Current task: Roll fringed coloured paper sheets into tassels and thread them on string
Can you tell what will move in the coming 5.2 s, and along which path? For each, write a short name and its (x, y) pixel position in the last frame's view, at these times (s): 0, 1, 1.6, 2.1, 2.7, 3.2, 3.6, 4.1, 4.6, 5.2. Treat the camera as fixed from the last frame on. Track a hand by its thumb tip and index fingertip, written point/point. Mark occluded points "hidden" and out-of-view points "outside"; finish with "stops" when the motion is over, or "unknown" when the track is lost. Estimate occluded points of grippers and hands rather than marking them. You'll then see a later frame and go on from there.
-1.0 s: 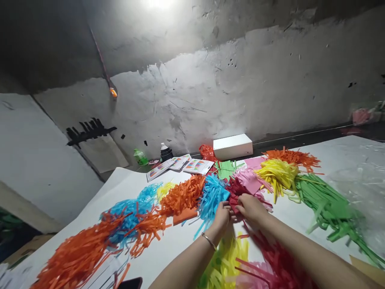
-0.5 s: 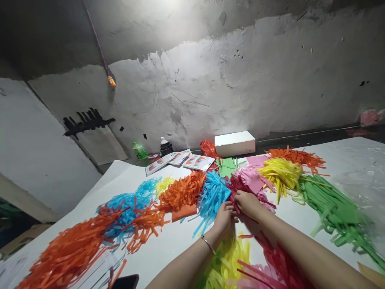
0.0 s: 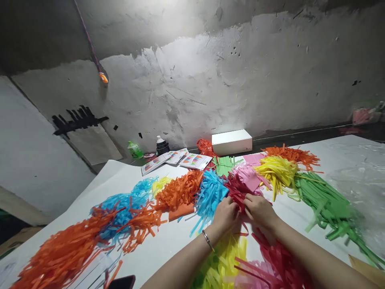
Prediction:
red fringed paper sheet: hidden hidden (238, 185) (261, 187) outside outside outside outside outside outside
stack of red fringed paper: (238, 193) (238, 190) (235, 190) (226, 181) (246, 200) stops
left hand: (238, 210)/(240, 212) (239, 205)/(237, 202) (227, 187)/(225, 186) (220, 183)/(218, 183) outside outside outside outside outside outside
right hand: (243, 207)/(245, 206) (246, 208)/(239, 210) (244, 196)/(248, 196) (287, 182)/(288, 185) outside unknown

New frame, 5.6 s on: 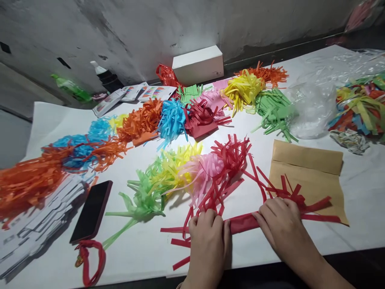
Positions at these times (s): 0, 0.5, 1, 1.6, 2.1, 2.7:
red fringed paper sheet: (243, 223) (246, 227) (247, 235) (241, 233) (245, 237) (251, 235)
left hand: (222, 220)/(225, 229) (235, 230)/(235, 225) (230, 240)/(235, 240) (228, 230)/(232, 233) (236, 234)/(237, 242) (236, 234)/(244, 239)
right hand: (259, 210)/(261, 218) (257, 230)/(250, 235) (271, 239)/(260, 231) (262, 234)/(248, 233) (269, 240)/(253, 238) (276, 237)/(260, 233)

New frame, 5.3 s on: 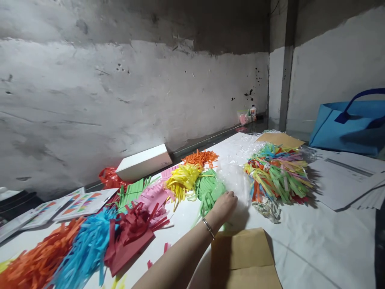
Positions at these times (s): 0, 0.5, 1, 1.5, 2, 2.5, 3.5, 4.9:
left hand: (239, 207)/(237, 203) (229, 203)/(230, 207) unknown

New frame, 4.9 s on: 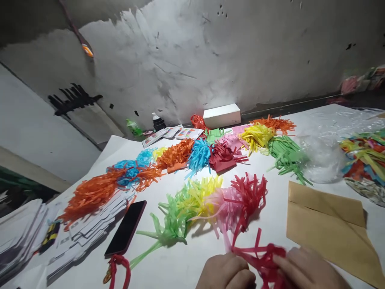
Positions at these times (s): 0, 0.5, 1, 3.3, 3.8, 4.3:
blue fringed paper sheet: hidden hidden hidden hidden (205, 168) (270, 150)
stack of blue fringed paper: (199, 156) (199, 156) (199, 154) (193, 148) (187, 134) (200, 143)

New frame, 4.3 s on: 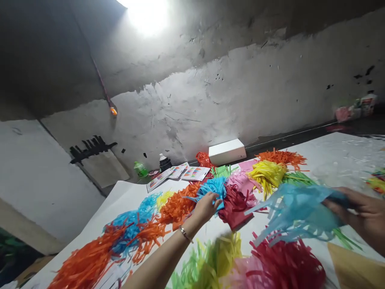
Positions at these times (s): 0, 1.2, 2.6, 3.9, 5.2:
blue fringed paper sheet: (298, 210) outside outside outside outside
stack of blue fringed paper: (212, 191) (220, 201) stops
left hand: (221, 201)/(220, 199) outside outside outside outside
right hand: (321, 199)/(319, 196) outside outside outside outside

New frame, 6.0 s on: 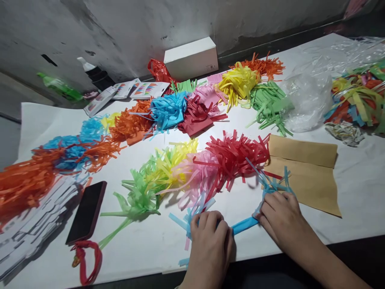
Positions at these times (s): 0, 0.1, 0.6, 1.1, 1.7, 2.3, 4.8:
left hand: (225, 228)/(229, 233) (225, 226)/(229, 232) (224, 226)/(226, 229) (233, 229)/(240, 234) (231, 223)/(234, 227) (235, 222)/(238, 223) (300, 124)/(296, 122)
right hand: (258, 209)/(261, 217) (258, 208)/(262, 216) (258, 210)/(255, 212) (252, 228)/(248, 235) (263, 219)/(260, 223) (264, 219)/(255, 222) unknown

